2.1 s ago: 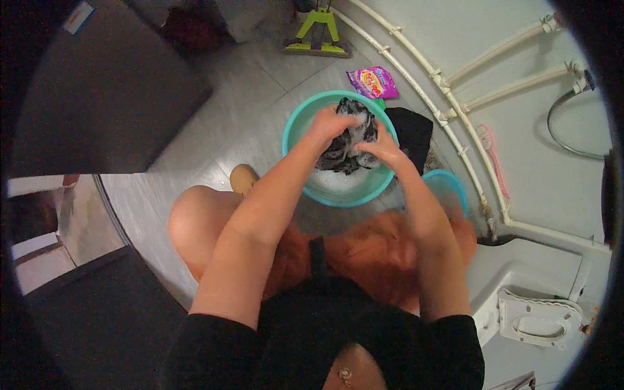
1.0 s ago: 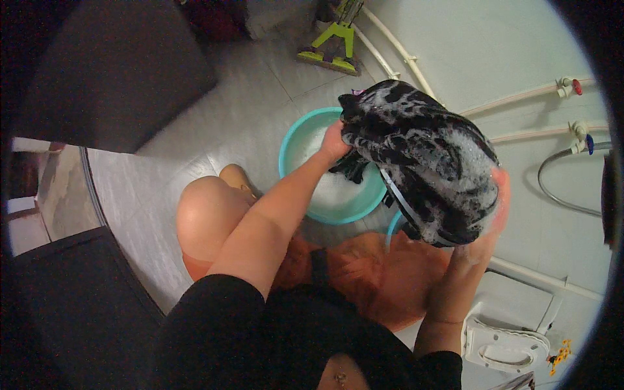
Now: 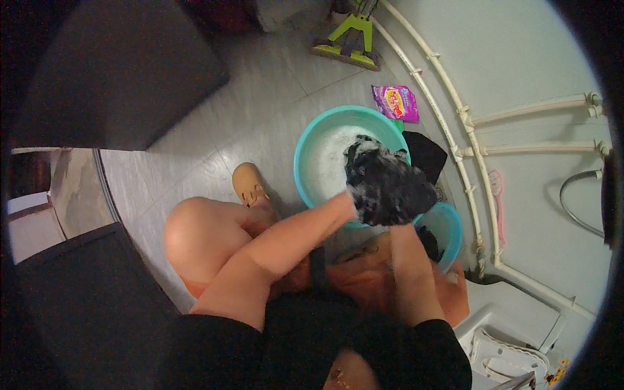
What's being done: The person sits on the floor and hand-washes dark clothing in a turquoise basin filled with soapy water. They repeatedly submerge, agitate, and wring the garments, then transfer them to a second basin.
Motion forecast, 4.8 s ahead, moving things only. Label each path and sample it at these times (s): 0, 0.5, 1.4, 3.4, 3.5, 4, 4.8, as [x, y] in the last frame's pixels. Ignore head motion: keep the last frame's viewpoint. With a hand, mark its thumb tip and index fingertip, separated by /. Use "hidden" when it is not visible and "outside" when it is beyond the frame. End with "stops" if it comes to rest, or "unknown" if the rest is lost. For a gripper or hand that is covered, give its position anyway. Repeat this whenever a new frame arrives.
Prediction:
black garment: [387, 185] [375, 171] [359, 191] [294, 105] [291, 105] [269, 117] [278, 120]
black garment with white stripes: [425, 155] [425, 155] [425, 155] [425, 155] [425, 155] [427, 162] [474, 175]
left hand: [386, 171]/[402, 167] [361, 138]/[369, 133] [362, 160]/[359, 157] [279, 91]/[288, 90] [273, 91]/[281, 91] [246, 125]/[251, 130] [348, 114]/[344, 100]
right hand: [403, 169]/[388, 161] [407, 177]/[395, 168] [362, 192]/[362, 186] [426, 154]/[420, 154] [433, 157]/[427, 157] [424, 183]/[441, 169] [501, 186]/[501, 176]

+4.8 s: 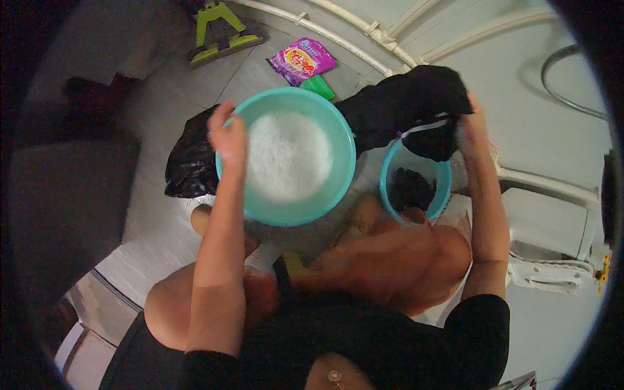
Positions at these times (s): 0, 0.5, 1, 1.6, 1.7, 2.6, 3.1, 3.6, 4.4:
black garment with white stripes: [409, 107] [420, 159] [296, 174] [273, 160] [281, 160] [283, 158] [280, 153] [285, 161] [291, 140]
left hand: [240, 116]/[229, 105] [310, 112]/[318, 103] [226, 136]/[242, 125] [209, 150]/[221, 141] [220, 148]/[233, 143] [281, 176]/[274, 149] [272, 153]/[263, 137] [293, 190]/[269, 156] [301, 164]/[285, 134]
right hand: [457, 95]/[452, 82] [555, 108]/[547, 99] [372, 117]/[376, 117] [345, 149]/[340, 130] [351, 139]/[349, 125] [295, 166]/[290, 142] [291, 141]/[293, 132] [296, 169]/[287, 149] [287, 112]/[287, 111]

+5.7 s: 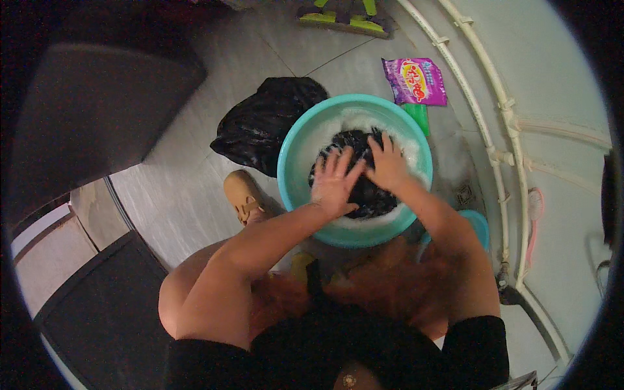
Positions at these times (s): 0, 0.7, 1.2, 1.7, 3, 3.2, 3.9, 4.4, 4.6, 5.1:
black garment with white stripes: [361, 175] [351, 170] [355, 178] [353, 177] [358, 164] [364, 162] [362, 185] [362, 165] [359, 182] [349, 187]
left hand: [356, 202]/[361, 162] [342, 160]/[337, 146] [351, 203]/[346, 156] [342, 176]/[333, 170] [336, 161]/[333, 150] [356, 179]/[363, 157] [356, 196]/[345, 175] [357, 198]/[370, 177] [354, 186]/[347, 155] [340, 157]/[333, 150]
right hand: [365, 164]/[375, 139] [361, 134]/[363, 130] [364, 176]/[363, 151] [361, 158]/[365, 151] [357, 126]/[366, 125] [372, 120]/[382, 119] [355, 158]/[361, 147] [377, 141]/[389, 128] [367, 176]/[373, 154] [344, 150]/[346, 133]

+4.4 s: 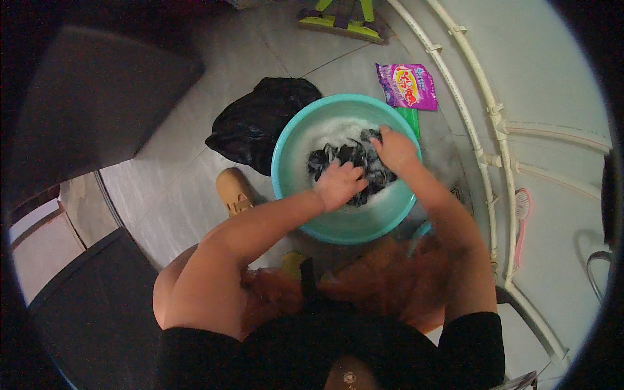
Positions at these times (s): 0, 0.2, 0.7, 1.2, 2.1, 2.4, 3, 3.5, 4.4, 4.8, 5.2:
black garment with white stripes: [355, 166] [352, 182] [341, 188] [357, 176] [354, 169] [348, 176] [346, 191] [353, 171] [350, 179] [361, 182] [358, 183]
left hand: [349, 197]/[363, 177] [347, 185]/[342, 155] [333, 158]/[326, 151] [358, 179]/[348, 157] [352, 142]/[341, 144] [340, 171]/[331, 148] [325, 163]/[322, 164] [354, 190]/[344, 154] [349, 169]/[343, 155] [353, 204]/[362, 181] [332, 175]/[335, 156]
right hand: [371, 143]/[382, 131] [360, 177]/[366, 156] [337, 151]/[340, 135] [362, 168]/[370, 147] [375, 120]/[373, 139] [358, 175]/[364, 147] [346, 156]/[353, 146] [358, 164]/[368, 139] [373, 166]/[379, 153] [391, 153]/[376, 153] [407, 150]/[392, 148]

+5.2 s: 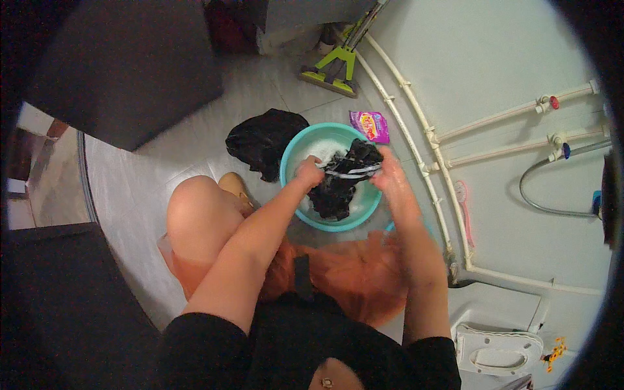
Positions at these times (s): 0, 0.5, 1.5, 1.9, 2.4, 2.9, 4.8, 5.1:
black garment with white stripes: [342, 177] [367, 157] [362, 170] [358, 169] [358, 166] [366, 170] [339, 188] [329, 186]
left hand: [321, 175]/[323, 163] [338, 173]/[334, 170] [359, 158]/[355, 147] [350, 149]/[350, 151] [367, 198]/[356, 191] [362, 159]/[359, 147] [344, 176]/[342, 188] [312, 142]/[312, 153]
right hand: [377, 147]/[367, 148] [420, 136]/[413, 137] [409, 143]/[386, 139] [407, 145]/[393, 147] [405, 145]/[386, 140] [406, 144]/[387, 138] [351, 170]/[351, 181] [329, 178]/[329, 172]

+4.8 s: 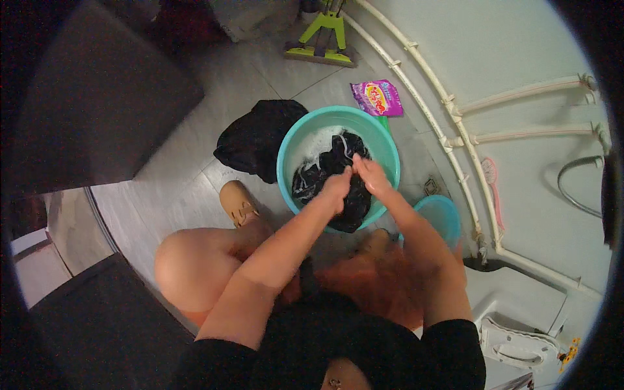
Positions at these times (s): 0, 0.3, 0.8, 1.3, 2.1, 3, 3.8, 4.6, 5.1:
black garment with white stripes: [338, 180] [328, 179] [326, 183] [322, 186] [330, 181] [333, 175] [328, 179] [335, 171] [329, 177]
left hand: [342, 165]/[344, 176] [298, 134]/[302, 144] [305, 149]/[296, 152] [296, 152]/[298, 158] [307, 144]/[310, 153] [302, 142]/[307, 149] [308, 159]/[295, 148] [313, 146]/[313, 148] [310, 149]/[306, 153]
right hand: [347, 161]/[351, 170] [326, 171]/[325, 161] [331, 151]/[333, 146] [316, 148]/[317, 147] [314, 140]/[317, 141] [299, 153]/[304, 140] [319, 148]/[319, 140] [300, 149]/[301, 142] [315, 143]/[316, 143]

